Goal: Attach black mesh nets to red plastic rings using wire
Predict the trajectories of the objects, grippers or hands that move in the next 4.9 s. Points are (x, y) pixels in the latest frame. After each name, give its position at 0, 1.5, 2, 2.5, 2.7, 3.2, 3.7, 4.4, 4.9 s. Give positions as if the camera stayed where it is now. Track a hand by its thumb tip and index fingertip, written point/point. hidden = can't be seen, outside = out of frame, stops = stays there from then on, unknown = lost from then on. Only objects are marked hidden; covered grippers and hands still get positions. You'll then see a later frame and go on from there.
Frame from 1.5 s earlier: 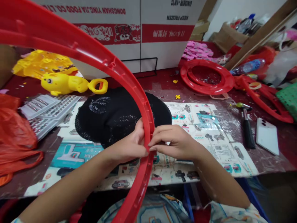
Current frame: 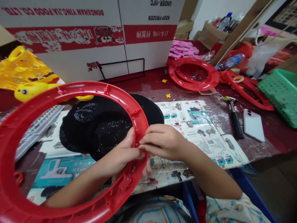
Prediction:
red plastic ring: (81, 124) (84, 116) (84, 112) (84, 113) (85, 111) (88, 113) (91, 121) (93, 116) (93, 120)
thin metal wire: hidden hidden (136, 172) (130, 181) (132, 167) (132, 168) (131, 160) (132, 163) (127, 161)
left hand: (147, 154)/(148, 133) (150, 152)/(152, 128) (148, 144)/(150, 130) (151, 147)/(150, 135) (150, 146)/(149, 134) (150, 144)/(148, 137) (146, 148)/(145, 126) (146, 155)/(151, 134) (147, 141)/(144, 134)
right hand: (141, 143)/(142, 144) (148, 138)/(149, 137) (147, 136)/(151, 136) (146, 137)/(149, 136) (145, 137)/(150, 136) (145, 141)/(151, 140) (148, 134)/(145, 133) (148, 135)/(145, 136) (148, 135)/(148, 134)

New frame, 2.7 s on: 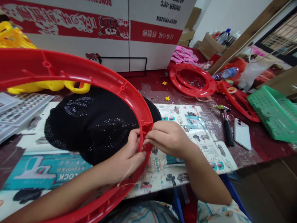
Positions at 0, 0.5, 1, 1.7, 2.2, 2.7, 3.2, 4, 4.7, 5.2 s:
red plastic ring: (81, 105) (84, 107) (87, 117) (90, 112) (90, 116) (88, 119) (89, 119) (92, 122) stops
thin metal wire: (128, 170) (127, 171) (127, 162) (127, 165) (123, 163) (122, 175) (121, 187) (117, 175) (113, 167) (117, 159)
left hand: (148, 148)/(147, 136) (148, 146)/(146, 138) (143, 150)/(144, 126) (143, 157)/(149, 135) (145, 143)/(142, 135) (143, 151)/(144, 131) (145, 161)/(148, 141) (148, 149)/(146, 139) (151, 153)/(146, 134) (151, 162)/(152, 139)
right hand: (145, 139)/(149, 137) (143, 143)/(150, 142) (148, 136)/(144, 134) (147, 137)/(144, 137) (147, 136)/(147, 135) (151, 132)/(148, 136) (150, 137)/(147, 139) (145, 141)/(146, 141) (151, 134)/(147, 136) (150, 138)/(147, 141)

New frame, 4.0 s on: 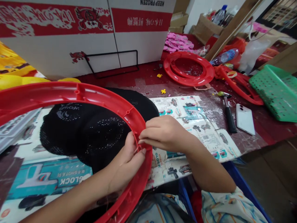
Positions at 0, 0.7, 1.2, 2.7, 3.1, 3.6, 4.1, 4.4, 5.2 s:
red plastic ring: (81, 124) (78, 124) (79, 125) (84, 131) (89, 121) (103, 132) (109, 130) (104, 131) (107, 128)
thin metal wire: (114, 175) (109, 167) (112, 159) (101, 160) (111, 192) (120, 173) (117, 164) (112, 160) (111, 154)
left hand: (145, 145)/(144, 135) (149, 149)/(143, 129) (149, 157)/(149, 134) (150, 151)/(153, 142) (149, 152)/(147, 140) (149, 153)/(144, 138) unknown
right hand: (140, 138)/(142, 137) (145, 129)/(142, 132) (144, 134)/(142, 137) (142, 142)/(144, 142) (146, 147)/(151, 152) (150, 147)/(153, 151) (146, 145)/(149, 150) (146, 143)/(149, 147) (148, 141)/(149, 146)

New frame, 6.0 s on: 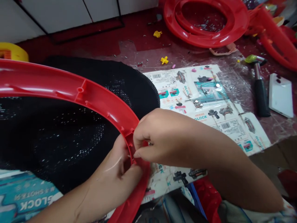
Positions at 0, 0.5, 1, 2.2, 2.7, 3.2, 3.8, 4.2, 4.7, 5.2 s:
red plastic ring: (77, 124) (67, 124) (57, 131) (55, 140) (59, 137) (58, 136) (64, 138) (63, 142) (45, 137) (34, 138)
thin metal wire: (102, 173) (89, 171) (95, 165) (65, 181) (67, 184) (63, 189) (60, 190) (63, 192) outside hidden
left hand: (145, 161)/(143, 135) (145, 159)/(144, 134) (149, 169)/(148, 134) (149, 163)/(145, 138) (149, 169)/(148, 139) (152, 167)/(150, 138) (148, 156)/(144, 132) (144, 153)/(137, 135) (135, 152)/(136, 135) (141, 162)/(144, 137)
right hand: (144, 145)/(146, 156) (138, 131)/(135, 139) (134, 133)/(138, 139) (136, 131)/(134, 142) (136, 138)/(138, 147) (135, 142)/(139, 150) (141, 139)/(142, 151) (137, 143)/(138, 152) (134, 146)/(137, 154) (131, 138)/(131, 146)

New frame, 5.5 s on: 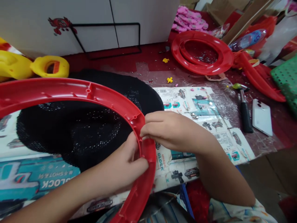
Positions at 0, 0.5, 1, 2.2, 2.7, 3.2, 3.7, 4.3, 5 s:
red plastic ring: (79, 127) (79, 127) (80, 128) (84, 134) (84, 133) (86, 135) (79, 134) (85, 136) (80, 135)
thin metal wire: hidden hidden hidden hidden hidden (172, 194) hidden hidden (147, 190)
left hand: (145, 157)/(151, 135) (147, 163)/(153, 144) (152, 157)/(150, 132) (146, 159)/(146, 139) (149, 163)/(150, 140) unknown
right hand: (148, 131)/(145, 138) (147, 130)/(144, 136) (144, 133)/(144, 137) (143, 132)/(140, 139) (143, 132)/(141, 138) (145, 136)/(144, 142) (147, 132)/(146, 137) (142, 133)/(141, 139) (140, 136)/(143, 141)

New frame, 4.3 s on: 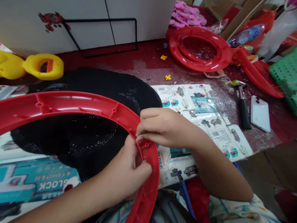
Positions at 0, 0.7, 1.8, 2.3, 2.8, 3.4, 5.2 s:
red plastic ring: (81, 136) (76, 135) (75, 137) (86, 136) (93, 138) (93, 140) (89, 137)
thin metal wire: hidden (146, 189) (144, 189) (149, 189) (158, 187) (153, 184) (143, 156)
left hand: (147, 159)/(145, 142) (144, 152)/(141, 132) (144, 151)/(142, 135) (146, 162)/(144, 142) (152, 168)/(150, 146) (146, 142)/(136, 132) unknown
right hand: (140, 132)/(140, 139) (138, 135)/(142, 140) (138, 131)/(139, 134) (139, 136)/(141, 140) (142, 136)/(147, 143) (140, 139)/(139, 144) (144, 134)/(148, 140)

